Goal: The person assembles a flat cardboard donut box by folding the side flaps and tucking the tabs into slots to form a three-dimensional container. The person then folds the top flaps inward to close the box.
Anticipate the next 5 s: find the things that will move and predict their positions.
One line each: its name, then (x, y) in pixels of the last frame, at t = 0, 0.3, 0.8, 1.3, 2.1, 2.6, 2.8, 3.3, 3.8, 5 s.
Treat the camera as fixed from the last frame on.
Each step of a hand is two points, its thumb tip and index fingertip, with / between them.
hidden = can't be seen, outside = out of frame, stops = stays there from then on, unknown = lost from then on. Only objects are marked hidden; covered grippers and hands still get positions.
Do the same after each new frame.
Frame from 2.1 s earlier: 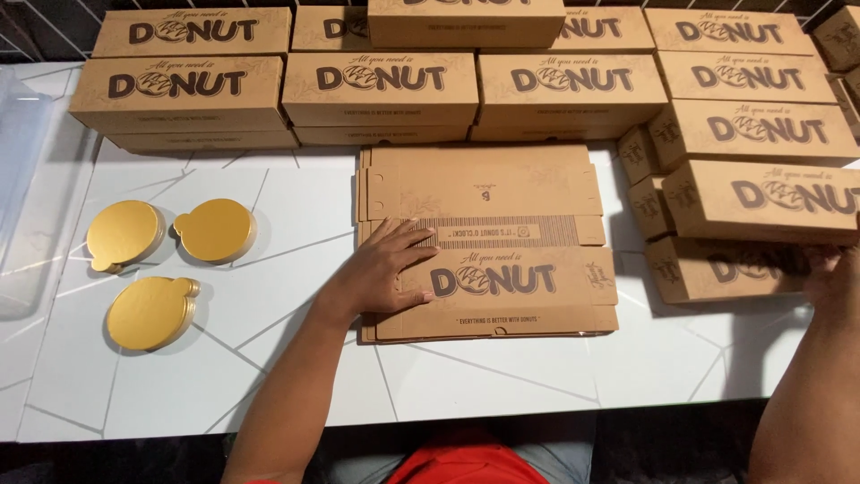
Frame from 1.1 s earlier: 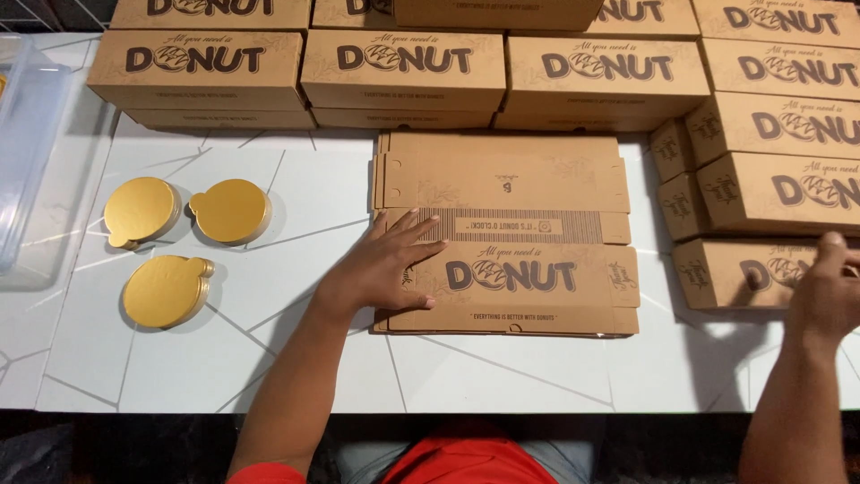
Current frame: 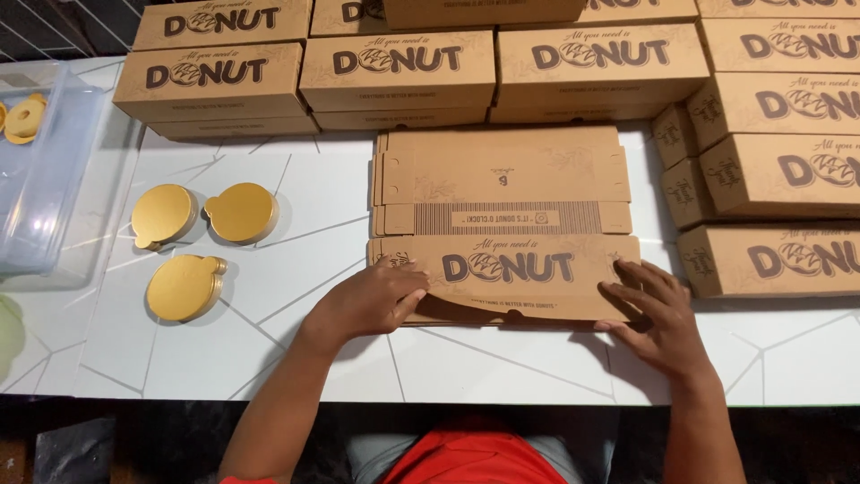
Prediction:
flat foldable cardboard donut box: (503, 223) (503, 222) (504, 220) (506, 214) (501, 216) (497, 235) (501, 232) (513, 229) (526, 238) (508, 216)
left hand: (419, 297)/(410, 301) (408, 302)/(414, 295) (415, 292)/(415, 273) (403, 248)/(383, 249) (425, 241)/(398, 229) (420, 227)/(373, 202) (423, 225)/(363, 194) (411, 218)/(331, 170) (414, 238)/(425, 224) (413, 212)/(400, 201)
right hand: (601, 325)/(605, 287) (603, 310)/(601, 292) (615, 295)/(603, 282) (618, 290)/(607, 273) (578, 278)/(569, 259) (566, 298)/(558, 286) (585, 300)/(577, 287) (638, 291)/(635, 292) (697, 293)/(742, 275) (611, 229)/(648, 192)

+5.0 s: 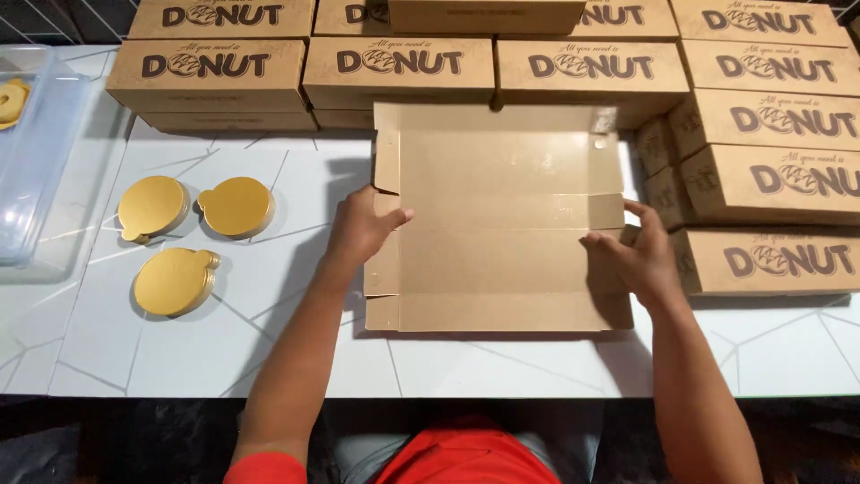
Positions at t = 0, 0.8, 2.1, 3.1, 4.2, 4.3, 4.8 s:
left hand: (406, 214)/(393, 203) (409, 330)/(408, 241) (448, 290)/(445, 264) (466, 281)/(456, 246) (483, 278)/(465, 221) stops
right hand: (595, 234)/(628, 199) (559, 330)/(552, 298) (539, 299)/(546, 268) (533, 287)/(519, 256) (506, 286)/(495, 245) (516, 285)/(509, 241) (503, 288)/(496, 243)

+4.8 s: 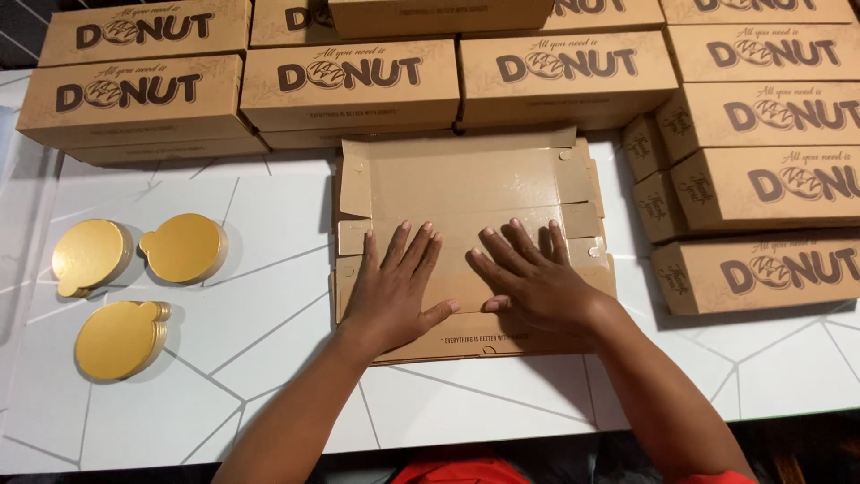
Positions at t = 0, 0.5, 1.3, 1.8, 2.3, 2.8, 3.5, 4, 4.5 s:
left hand: (458, 307)/(436, 241) (449, 304)/(428, 243) (449, 320)/(434, 251) (437, 312)/(432, 257) (415, 308)/(427, 285) (409, 252)/(372, 256) (454, 275)/(438, 230) (453, 273)/(439, 226) (443, 280)/(433, 232)
right hand: (486, 310)/(477, 259) (479, 313)/(465, 268) (510, 304)/(498, 256) (484, 311)/(472, 265) (524, 323)/(512, 270) (549, 240)/(566, 239) (477, 271)/(474, 231) (476, 275)/(477, 228) (502, 273)/(508, 229)

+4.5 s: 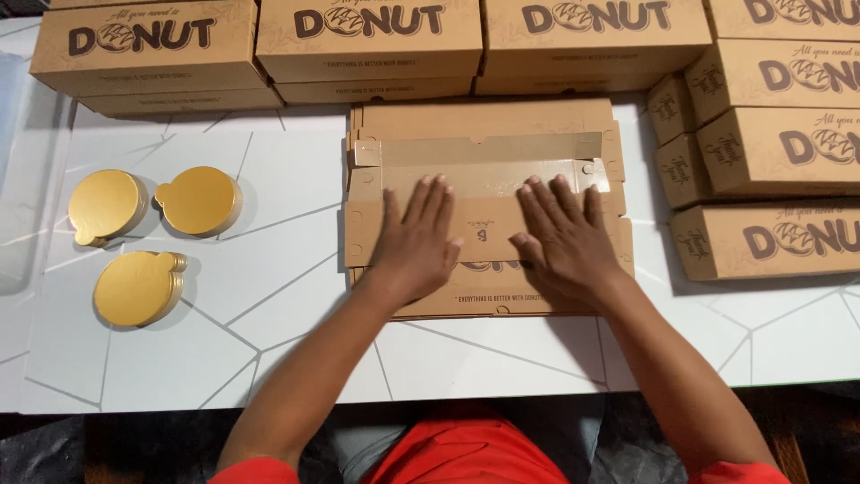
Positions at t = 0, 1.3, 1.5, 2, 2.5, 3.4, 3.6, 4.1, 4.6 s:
left hand: (455, 241)/(445, 193) (464, 238)/(459, 192) (445, 235)/(444, 195) (480, 236)/(481, 193) (455, 232)/(448, 188) (470, 208)/(466, 174) (469, 204)/(466, 171) (448, 193)/(443, 154) (424, 196)/(420, 157)
right hand: (514, 234)/(522, 192) (493, 233)/(500, 190) (517, 237)/(521, 194) (494, 243)/(496, 196) (512, 235)/(517, 189) (493, 215)/(506, 160) (479, 208)/(487, 161) (500, 195)/(513, 155) (529, 195)/(537, 158)

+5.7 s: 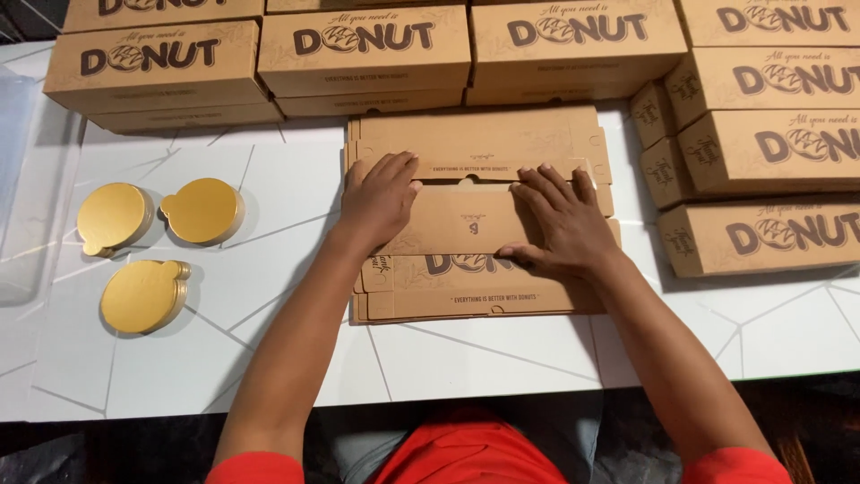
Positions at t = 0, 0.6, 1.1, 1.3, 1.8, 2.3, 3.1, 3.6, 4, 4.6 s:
flat foldable cardboard donut box: (474, 206) (475, 230) (473, 235) (473, 235) (473, 234) (474, 232) (476, 259) stops
left hand: (416, 186)/(417, 163) (428, 166)/(416, 169) (422, 180)/(419, 164) (423, 182)/(420, 171) (434, 175)/(428, 159) (441, 178)/(425, 155) (422, 263)/(473, 237) (368, 266)/(429, 232) (363, 277)/(398, 243) (426, 269)/(416, 225)
right hand: (502, 249)/(516, 185) (511, 287)/(498, 269) (495, 312)/(484, 277) (493, 311)/(484, 276) (494, 310)/(485, 277) (494, 310)/(486, 278) (513, 293)/(511, 277) (528, 260)/(512, 240) (517, 279)/(506, 238) (519, 258)/(531, 214)

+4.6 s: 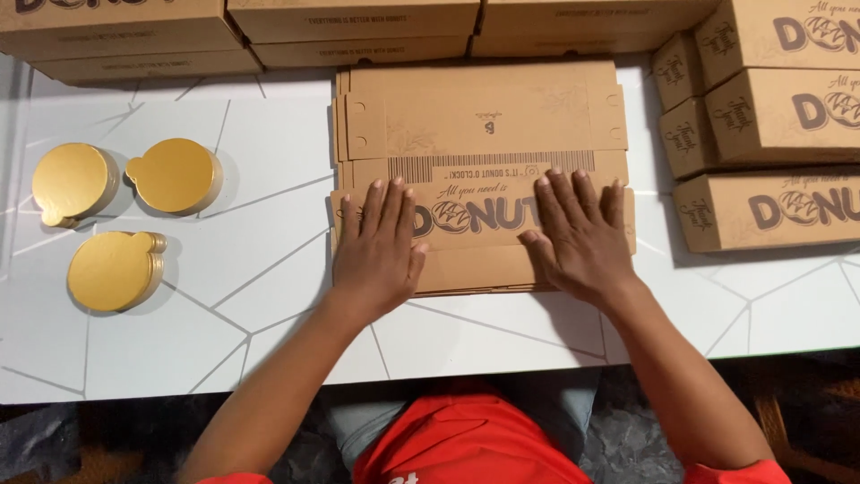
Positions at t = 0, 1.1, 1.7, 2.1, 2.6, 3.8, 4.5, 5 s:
flat foldable cardboard donut box: (481, 237) (483, 237) (482, 236) (478, 233) (479, 233) (482, 228) (471, 204) (477, 172)
left hand: (425, 243)/(413, 194) (402, 242)/(379, 192) (400, 239)/(381, 189) (455, 234)/(450, 185) (472, 265)/(459, 196) (343, 250)/(360, 178) (378, 203)/(357, 138) (395, 265)/(413, 249)
right hand: (524, 230)/(537, 183) (528, 240)/(542, 184) (521, 241)/(533, 185) (473, 237)/(475, 185) (468, 275)/(471, 194) (597, 218)/(584, 160) (575, 256)/(584, 199) (595, 248)/(585, 243)

